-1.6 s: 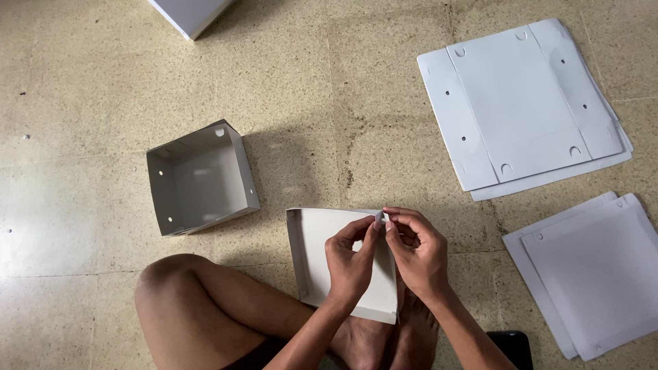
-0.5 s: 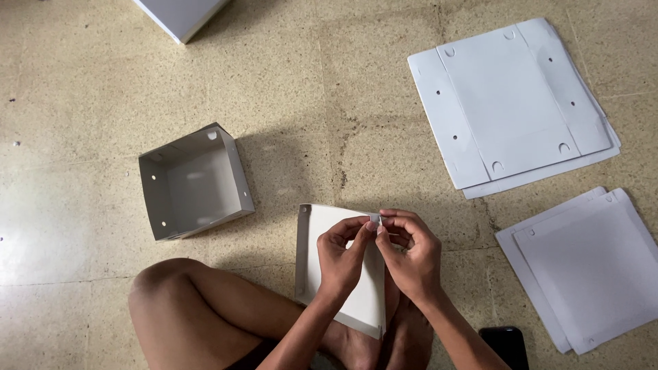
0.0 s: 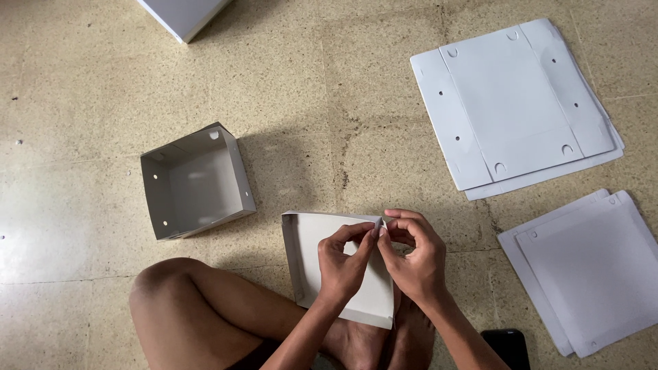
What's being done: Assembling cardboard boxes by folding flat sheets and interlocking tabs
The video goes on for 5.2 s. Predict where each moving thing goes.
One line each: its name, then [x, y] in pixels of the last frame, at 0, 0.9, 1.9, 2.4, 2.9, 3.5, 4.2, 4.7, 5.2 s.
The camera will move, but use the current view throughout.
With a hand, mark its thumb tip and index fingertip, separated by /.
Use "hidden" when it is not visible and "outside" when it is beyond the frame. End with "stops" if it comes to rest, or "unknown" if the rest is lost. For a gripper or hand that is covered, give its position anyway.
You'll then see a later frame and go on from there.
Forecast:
shallow white cardboard box lid: [334, 267] [338, 268] [351, 189] [357, 190] [430, 112] [271, 111] [284, 163] [270, 163] [207, 173]
white cardboard box base with holes: [197, 182] [197, 182] [197, 182] [197, 182] [282, 178] [279, 166] [284, 190] [295, 169] [230, 172]
left hand: [376, 232]/[375, 225] [368, 222]/[366, 214] [320, 239]/[293, 206] [272, 221]/[241, 198] [324, 224]/[338, 205] [271, 214]/[242, 189] [262, 212]/[242, 184] [251, 210]/[251, 205] [226, 234]/[223, 201]
right hand: [384, 230]/[388, 230] [379, 247]/[370, 221] [384, 244]/[395, 214] [399, 216]/[398, 212] [472, 140]/[479, 118] [308, 126]/[305, 109] [320, 219]/[315, 198] [313, 212]/[326, 186] [254, 230]/[240, 212]

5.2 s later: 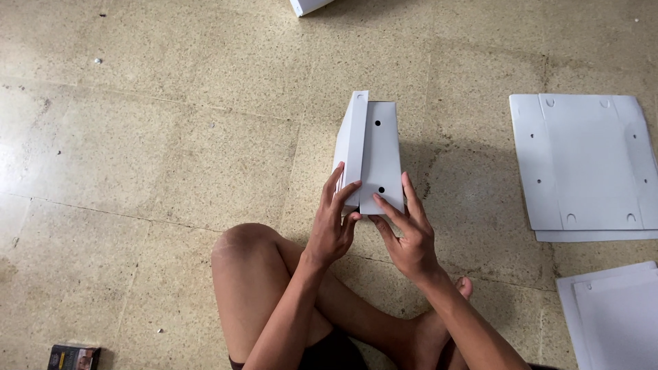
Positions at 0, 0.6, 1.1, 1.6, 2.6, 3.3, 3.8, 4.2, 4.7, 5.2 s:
shallow white cardboard box lid: [353, 152] [343, 150] [359, 179] [341, 159] [355, 165] [370, 173] [380, 126] [372, 70] stops
white cardboard box base with holes: [378, 157] [369, 150] [381, 180] [360, 179] [379, 173] [370, 189] [377, 142] [368, 85] stops
left hand: [361, 216]/[361, 183] [348, 205]/[343, 185] [325, 228]/[322, 180] [315, 215]/[320, 174] [343, 234]/[352, 195] [364, 202]/[345, 172] [363, 158]/[346, 135] [359, 101]/[341, 81] [453, 198]/[470, 173] [513, 209]/[519, 180]
right hand: [375, 218]/[376, 198] [363, 210]/[370, 196] [382, 204]/[401, 170] [355, 251]/[368, 200] [366, 243]/[370, 208] [404, 209]/[420, 199] [387, 176]/[401, 147] [383, 111]/[395, 83] [520, 204]/[566, 194] [533, 209]/[535, 205]

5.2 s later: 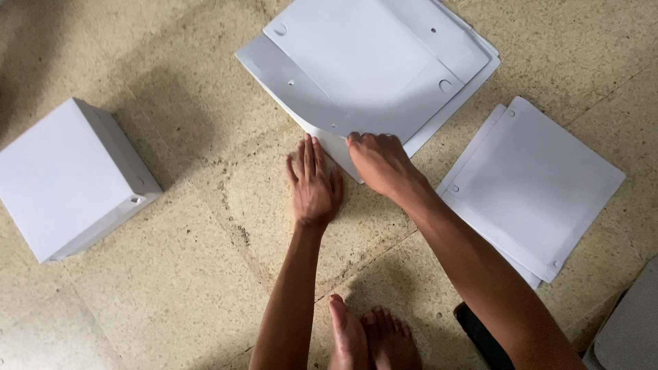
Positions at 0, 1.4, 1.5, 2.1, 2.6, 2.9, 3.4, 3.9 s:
die-cut cardboard box blank with tabs: [368, 64] [454, 97] [422, 165] [259, 294] [258, 279] [259, 269] [249, 287] [267, 283]
left hand: [338, 171]/[317, 140] [354, 341]/[296, 301] [334, 362]/[280, 334] outside outside/[252, 343] [273, 366]/[251, 346] outside outside/[267, 358]
right hand: [354, 155]/[355, 146] outside/[647, 89] outside/[633, 140] [378, 263]/[375, 240] [383, 321]/[356, 283] [373, 323]/[358, 272] [328, 337]/[340, 269] [346, 279]/[347, 253]

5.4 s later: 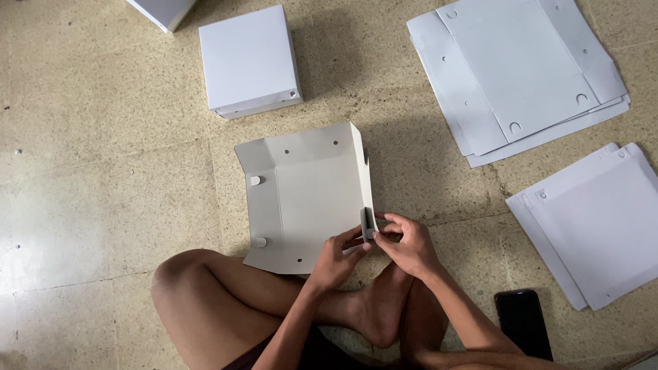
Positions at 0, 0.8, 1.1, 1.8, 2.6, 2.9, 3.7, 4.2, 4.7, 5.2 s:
die-cut cardboard box blank with tabs: [308, 200] [310, 201] [319, 205] [318, 219] [320, 223] [322, 220] [322, 214] [345, 220] [359, 254] [362, 262]
left hand: [373, 246]/[369, 223] [365, 235]/[373, 226] [376, 251]/[378, 246] [373, 178]/[381, 174] [372, 197]/[382, 191] [383, 197]/[385, 189] [396, 220]/[397, 212] [392, 304]/[410, 285] [295, 213]/[311, 199] [288, 186]/[324, 200]
right hand: [375, 234]/[380, 217] [370, 238]/[368, 227] [372, 246]/[378, 224] [394, 216]/[398, 203] [390, 202]/[394, 210] [389, 201]/[390, 204] [415, 208]/[405, 200] [386, 204]/[401, 159] [420, 234]/[410, 222] [423, 199]/[406, 200]

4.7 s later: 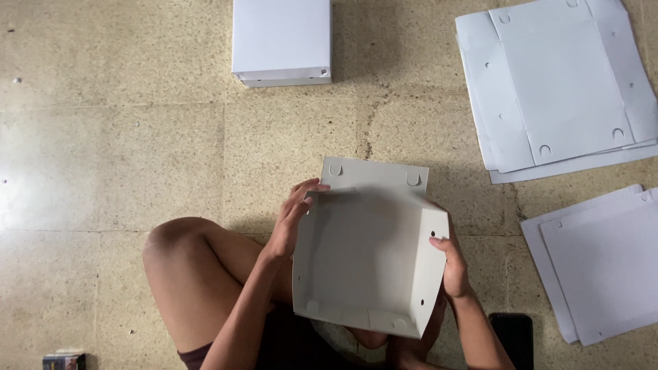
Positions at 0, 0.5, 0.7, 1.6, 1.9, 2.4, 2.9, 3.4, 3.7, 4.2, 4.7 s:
die-cut cardboard box blank with tabs: [367, 252] [370, 262] [390, 197] [340, 209] [339, 208] [330, 208] [343, 213] [343, 230] stops
left hand: [310, 199]/[328, 187] [308, 170]/[342, 191] [315, 146]/[313, 125] [398, 246]/[401, 222] [396, 252]/[397, 235] [386, 236]/[390, 229] [399, 268]/[402, 252] [380, 196]/[382, 179] [401, 222]/[405, 195] [389, 208]/[399, 199] [391, 214]/[396, 207]
right hand: [431, 242]/[421, 228] [445, 208]/[425, 205] [484, 208]/[462, 196] [411, 234]/[404, 242] [413, 228]/[405, 237] [388, 248]/[388, 239] [406, 223]/[420, 189] [382, 254]/[393, 209] [408, 220]/[411, 212] [414, 215]/[410, 212] [411, 214]/[417, 222]

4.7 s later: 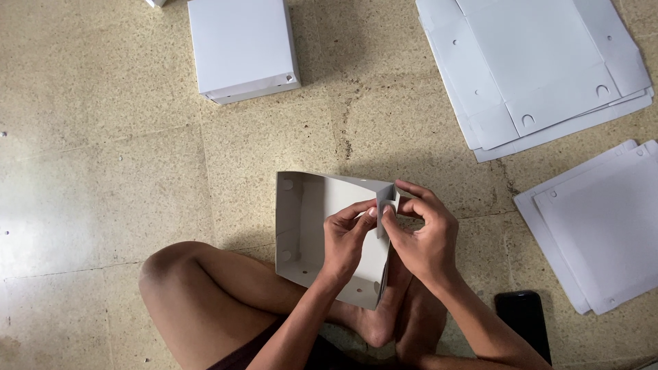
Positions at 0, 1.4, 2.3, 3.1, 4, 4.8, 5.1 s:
die-cut cardboard box blank with tabs: [329, 236] [330, 226] [336, 176] [332, 178] [284, 159] stops
left hand: [374, 210]/[379, 202] [383, 211]/[396, 202] [341, 242]/[331, 216] [319, 225]/[302, 182] [283, 213]/[246, 198] [316, 218]/[326, 226] [416, 229]/[417, 205]
right hand: [388, 208]/[396, 216] [386, 243]/[388, 217] [384, 231]/[389, 226] [356, 241]/[367, 189] [357, 233]/[378, 173] [505, 257]/[520, 229] [556, 260]/[604, 233]

